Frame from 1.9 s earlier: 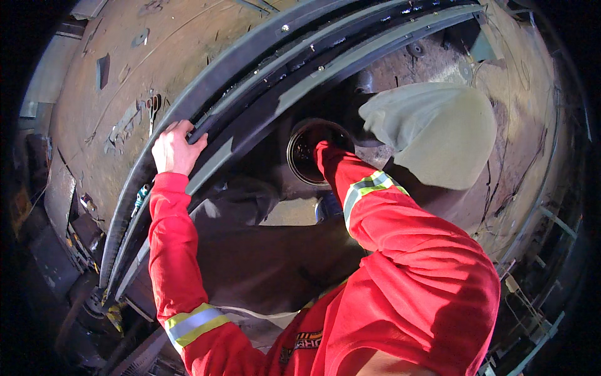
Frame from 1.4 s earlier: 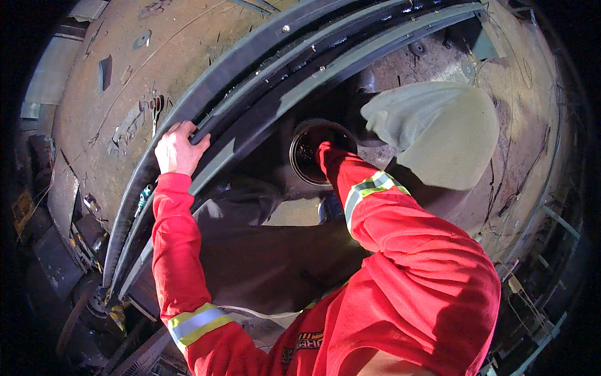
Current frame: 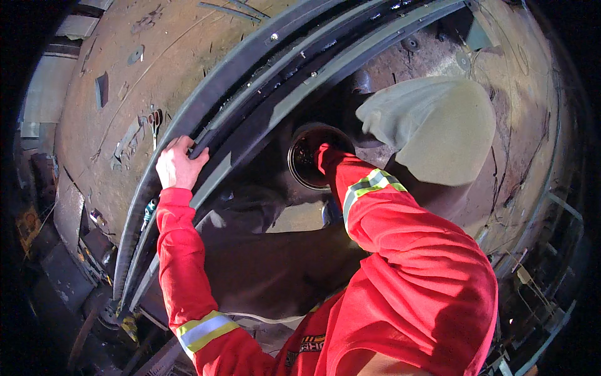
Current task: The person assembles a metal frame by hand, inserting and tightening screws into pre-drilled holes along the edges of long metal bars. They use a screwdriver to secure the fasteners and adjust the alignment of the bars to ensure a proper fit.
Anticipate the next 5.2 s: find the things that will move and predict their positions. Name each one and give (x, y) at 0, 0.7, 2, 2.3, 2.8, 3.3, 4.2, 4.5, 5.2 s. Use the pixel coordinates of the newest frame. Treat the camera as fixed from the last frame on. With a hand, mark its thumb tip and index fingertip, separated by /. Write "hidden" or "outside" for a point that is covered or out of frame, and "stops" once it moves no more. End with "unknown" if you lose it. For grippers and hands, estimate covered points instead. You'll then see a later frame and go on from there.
small metal screw: hidden hidden hidden hidden hidden (271, 133) (265, 93) (263, 91) (261, 88)
left hand: (203, 150)/(189, 146) (202, 151)/(188, 151) (206, 151)/(190, 149) (209, 151)/(193, 141) (257, 161)/(251, 148) (244, 145)/(242, 138) (246, 151)/(243, 148) (244, 155)/(241, 153) (245, 155)/(241, 154)
right hand: (319, 162)/(316, 156) (313, 164)/(310, 158) (305, 163)/(303, 156) (304, 154)/(309, 145) (262, 148)/(272, 151) (277, 127)/(268, 123) (265, 90)/(268, 89) stops

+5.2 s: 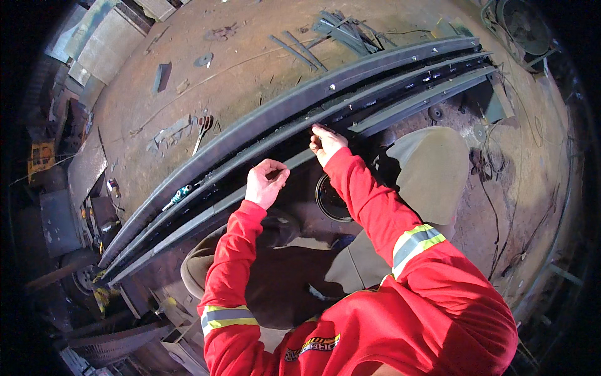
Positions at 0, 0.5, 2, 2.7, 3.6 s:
left hand: (287, 172)/(284, 170) (281, 166)/(288, 162) (290, 153)/(295, 153) (262, 143)/(252, 136) (264, 148)/(256, 149)
right hand: (313, 126)/(317, 127) (316, 141)/(309, 133) (302, 158)/(301, 149) (313, 143)/(321, 136) (312, 135)/(320, 128)

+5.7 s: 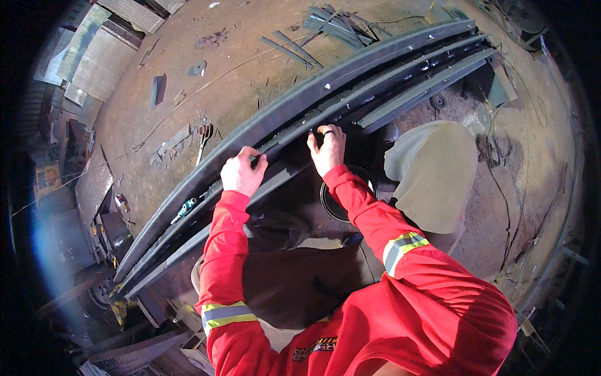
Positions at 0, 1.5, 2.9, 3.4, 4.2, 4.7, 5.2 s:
small metal screw: hidden hidden (245, 200) (248, 199) (224, 195) stops
left hand: (263, 157)/(255, 157) (264, 157)/(255, 157) (244, 201)/(244, 193) (246, 201)/(246, 194) (224, 197)/(222, 198) stops
right hand: (310, 135)/(318, 132) (310, 134)/(319, 130) (261, 207)/(258, 197) (258, 207)/(252, 200) (262, 198)/(262, 194) (261, 192)/(259, 187) (257, 193)/(260, 190)

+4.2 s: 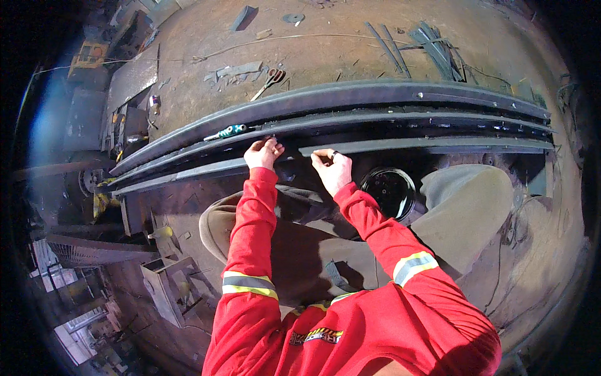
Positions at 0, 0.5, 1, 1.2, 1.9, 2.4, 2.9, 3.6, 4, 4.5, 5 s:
right hand: (314, 157)/(315, 155) (315, 152)/(316, 146) (312, 151)/(316, 149) (311, 152)/(314, 150) (299, 156)/(301, 152) (300, 145)/(306, 141) (297, 149)/(302, 145) (290, 151)/(292, 147) (285, 149)/(284, 144) (282, 148)/(281, 143) (281, 147)/(282, 143)

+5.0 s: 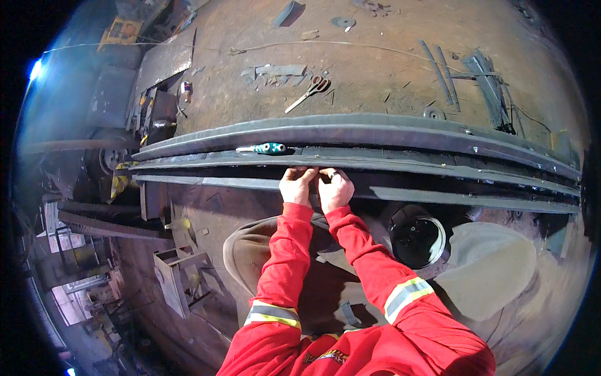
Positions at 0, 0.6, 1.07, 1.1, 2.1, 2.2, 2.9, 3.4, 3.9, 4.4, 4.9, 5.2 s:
left hand: (312, 168)/(305, 166) (305, 169)/(303, 169) (313, 168)/(318, 171) (314, 167)/(319, 171) (336, 141)/(333, 141) (340, 138)/(335, 138) (318, 156)/(315, 153) (312, 160)/(309, 159) (318, 158)/(308, 159) (315, 159)/(318, 167) stops
right hand: (320, 174)/(322, 170) (317, 174)/(322, 173) (320, 169)/(329, 169) (321, 169)/(330, 169) (371, 151)/(377, 144) (386, 153)/(388, 147) (366, 173)/(364, 151) (362, 160)/(359, 151) (339, 158)/(326, 144) (332, 160)/(318, 147) (327, 166)/(319, 148) (326, 166)/(319, 149)

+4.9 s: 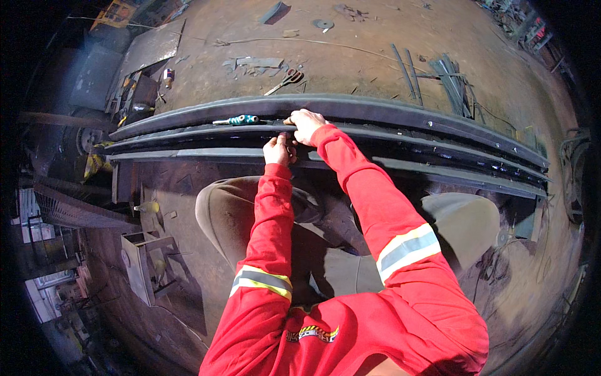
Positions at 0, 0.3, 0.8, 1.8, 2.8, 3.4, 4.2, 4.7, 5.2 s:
left hand: (281, 132)/(288, 138) (282, 133)/(287, 138) (288, 134)/(285, 135) (285, 140)/(289, 135) (284, 132)/(283, 136) (286, 134)/(286, 138) (286, 134)/(287, 141) (283, 140)/(283, 142) (272, 149)/(273, 154)
right hand: (295, 137)/(289, 122) (294, 137)/(288, 123) (296, 131)/(289, 122) (299, 132)/(288, 122) (297, 131)/(289, 122) (295, 130)/(292, 124) (296, 133)/(290, 124) (291, 132)/(290, 128) (282, 142)/(281, 138)

